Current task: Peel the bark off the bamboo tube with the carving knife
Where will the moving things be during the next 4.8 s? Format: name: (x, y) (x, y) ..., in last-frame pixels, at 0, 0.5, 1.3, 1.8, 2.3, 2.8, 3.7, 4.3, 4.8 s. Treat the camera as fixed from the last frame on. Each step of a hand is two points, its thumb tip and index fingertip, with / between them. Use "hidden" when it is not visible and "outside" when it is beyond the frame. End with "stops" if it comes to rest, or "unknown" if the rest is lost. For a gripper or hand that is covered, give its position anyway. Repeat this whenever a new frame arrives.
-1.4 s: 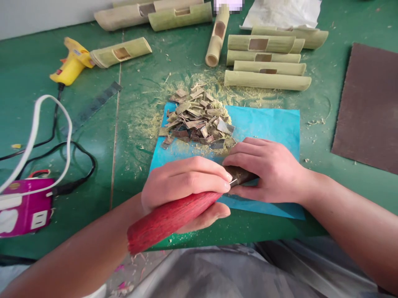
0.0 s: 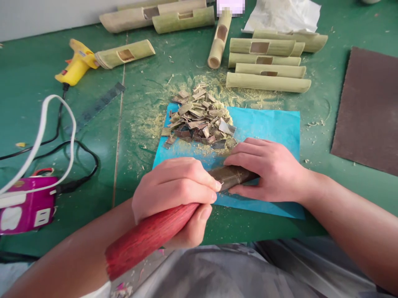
red-handled carving knife: (159, 230) (166, 216) (183, 208) (147, 228) (182, 209) (149, 233) (181, 211) (147, 229) (180, 207)
left hand: (213, 201)/(221, 207) (222, 205)/(225, 194) (235, 209)/(234, 192) (205, 206)/(213, 204) (237, 211)/(233, 188) (203, 203)/(208, 204) (236, 213)/(231, 189) (204, 202)/(211, 204) (229, 202)/(231, 193)

